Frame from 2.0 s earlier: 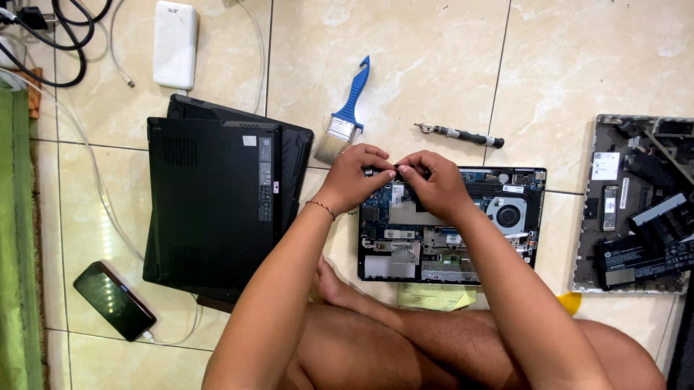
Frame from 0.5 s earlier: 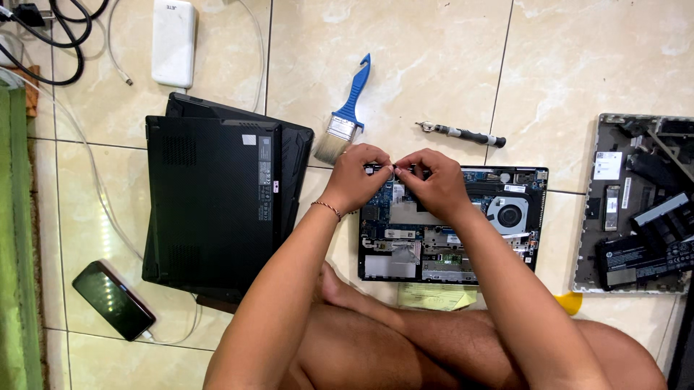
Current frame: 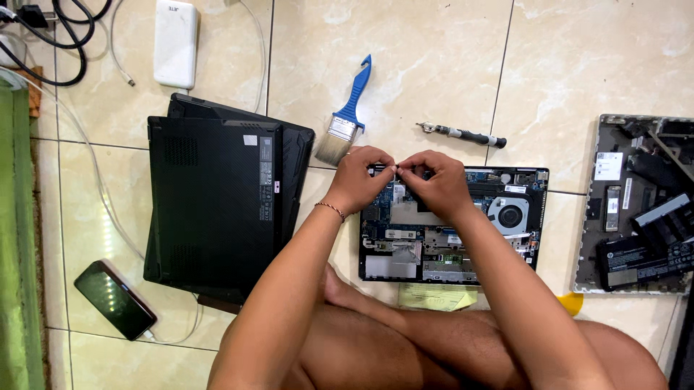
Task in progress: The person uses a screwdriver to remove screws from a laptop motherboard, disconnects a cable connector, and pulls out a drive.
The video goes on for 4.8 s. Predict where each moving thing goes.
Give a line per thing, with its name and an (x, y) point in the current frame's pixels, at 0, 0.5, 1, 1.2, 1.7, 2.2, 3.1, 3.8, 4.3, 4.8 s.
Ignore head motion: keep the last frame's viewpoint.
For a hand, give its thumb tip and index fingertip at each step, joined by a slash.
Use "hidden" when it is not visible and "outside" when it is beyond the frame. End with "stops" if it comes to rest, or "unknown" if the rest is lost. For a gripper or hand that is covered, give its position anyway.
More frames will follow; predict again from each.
left hand: (391, 169)/(393, 169) (376, 184)/(381, 183) (378, 186)/(387, 187) (374, 177)/(383, 171) (372, 187)/(374, 170) (371, 186)/(370, 173) (372, 180)/(366, 177) (373, 183)/(368, 180) (370, 182)/(366, 182) (368, 180)/(366, 179)
right hand: (404, 171)/(402, 164) (401, 177)/(400, 176) (407, 179)/(406, 178) (411, 177)/(409, 176) (410, 172)/(412, 165) (379, 182)/(386, 175) stops

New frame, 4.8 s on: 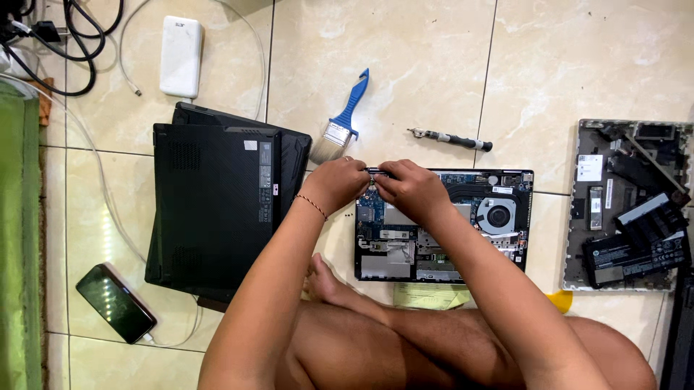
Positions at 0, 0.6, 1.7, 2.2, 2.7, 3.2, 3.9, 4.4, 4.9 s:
black and silver precision screwdriver: (451, 140) (451, 140) (451, 140) (451, 140) (451, 140) (451, 126) (410, 195) (399, 180) (394, 185)
left hand: (363, 182)/(361, 182) (367, 182)/(366, 183) (364, 181)/(366, 179) (369, 187)/(368, 179) (375, 181)/(368, 178) (371, 197)/(376, 173) (370, 173)/(373, 167) stops
right hand: (377, 183)/(377, 176) (378, 183)/(377, 177) (380, 183)/(379, 177) (377, 185)/(378, 176) (402, 172)/(403, 157) (454, 134)/(449, 117) (407, 197)/(407, 190) (393, 176)/(401, 178) (388, 179)/(395, 181)

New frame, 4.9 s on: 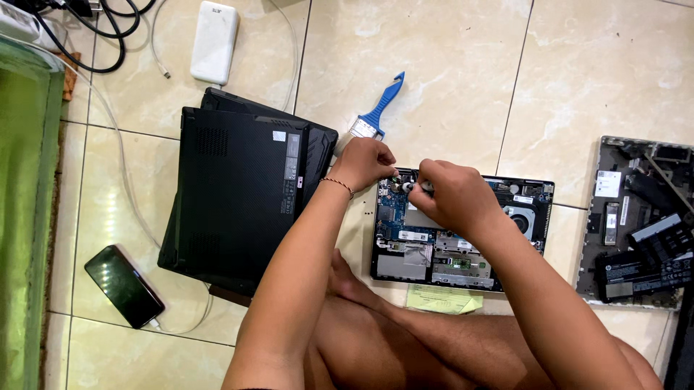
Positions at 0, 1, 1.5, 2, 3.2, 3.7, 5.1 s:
black and silver precision screwdriver: (421, 186) (402, 186) (394, 181) (385, 175) hidden (501, 191) (503, 190)
left hand: (395, 172)/(393, 165) (383, 163)/(390, 156) (386, 174)/(388, 167) (382, 172)/(380, 166) (385, 187)/(385, 184) (361, 206)/(351, 204) (408, 203)/(413, 185)
right hand: (414, 181)/(421, 183) (409, 201)/(400, 193) (396, 174)/(392, 157) (388, 181)/(387, 160) (405, 176)/(412, 179) (497, 186)/(505, 189) (513, 191)/(520, 188)

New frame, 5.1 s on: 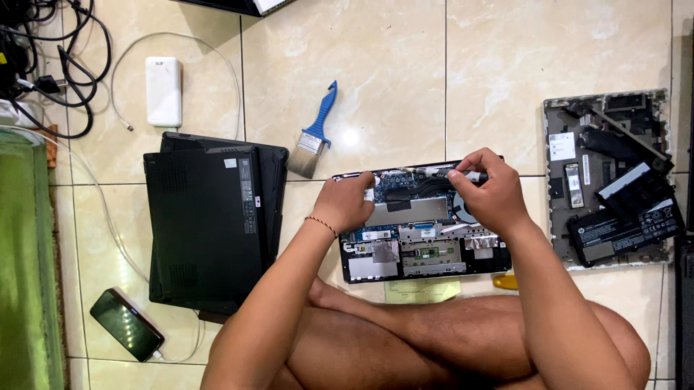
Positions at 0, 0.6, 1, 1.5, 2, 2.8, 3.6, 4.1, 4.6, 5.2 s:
black and silver precision screwdriver: (447, 173) (443, 173) (458, 154) (497, 147) (500, 162) (470, 175) (465, 178) (479, 174) (463, 177) (460, 175)
left hand: (366, 202)/(371, 184) (369, 206)/(370, 193) (348, 189)/(352, 185) (341, 188)/(341, 172) (414, 214)/(403, 191) (446, 178)/(446, 174) (448, 174)/(447, 172) (449, 178)/(451, 177) (445, 176)/(448, 175) (442, 175)/(446, 173)
right hand: (456, 172)/(462, 169) (452, 173)/(456, 170) (466, 169)/(467, 145) (500, 163)/(503, 172) (509, 172)/(513, 159) (469, 183)/(475, 183) (462, 185)/(465, 185) (474, 179)/(474, 177) (461, 183)/(465, 183) (463, 182)/(462, 179)

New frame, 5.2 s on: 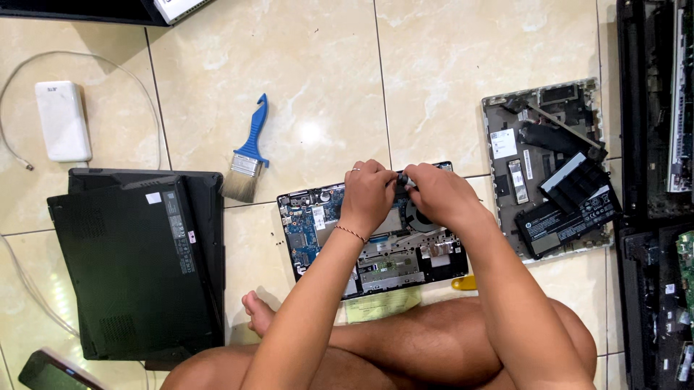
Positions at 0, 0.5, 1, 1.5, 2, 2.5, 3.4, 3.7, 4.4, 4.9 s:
black and silver precision screwdriver: (408, 181) (429, 172) (409, 177) (432, 154) (504, 184) (490, 180) (493, 222) (495, 231) (494, 213) (493, 196)
left hand: (391, 181)/(395, 179) (396, 182)/(398, 178) (392, 183)/(393, 177) (385, 188)/(394, 176) (415, 273)/(413, 221) (408, 277)/(408, 231) (381, 246)/(399, 234) (380, 247)/(398, 234) (396, 254)/(405, 245) (414, 269)/(420, 257)
right hand: (411, 188)/(410, 184) (425, 178)/(420, 170) (410, 183)/(407, 175) (416, 164)/(418, 148) (494, 179)/(493, 170) (494, 178)/(502, 177) (503, 219)/(510, 218) (503, 232)/(510, 233) (499, 212)/(507, 216) (485, 193)/(493, 195)

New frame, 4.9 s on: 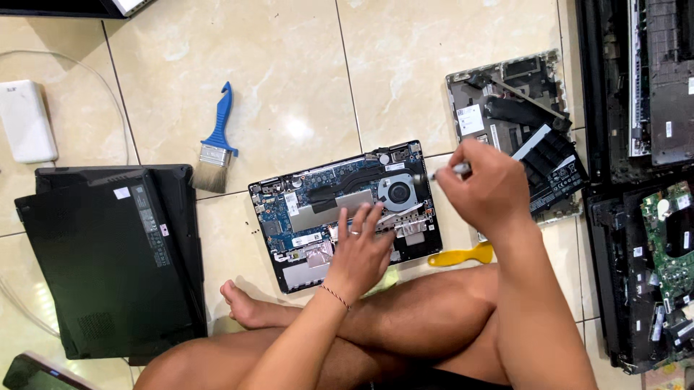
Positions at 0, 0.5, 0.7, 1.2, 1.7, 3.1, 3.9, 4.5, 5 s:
black and silver precision screwdriver: (455, 170) (450, 198) (449, 198) (442, 207) (434, 206) (435, 197) (425, 197) (414, 211) (417, 186)
left hand: (389, 250)/(394, 238) (403, 275)/(416, 255) (404, 274)/(416, 258) (402, 273)/(413, 252) (400, 270)/(412, 252) (361, 217)/(361, 205) (342, 210)/(350, 200) (335, 237)/(342, 232) (238, 231)/(237, 234)
right hand: (447, 168)/(456, 169) (454, 195)/(460, 194) (450, 195)/(456, 195) (449, 209)/(460, 209) (439, 208)/(448, 211) (447, 183)/(455, 183) (432, 191)/(444, 188) (420, 205)/(431, 200) (418, 186)/(428, 183)

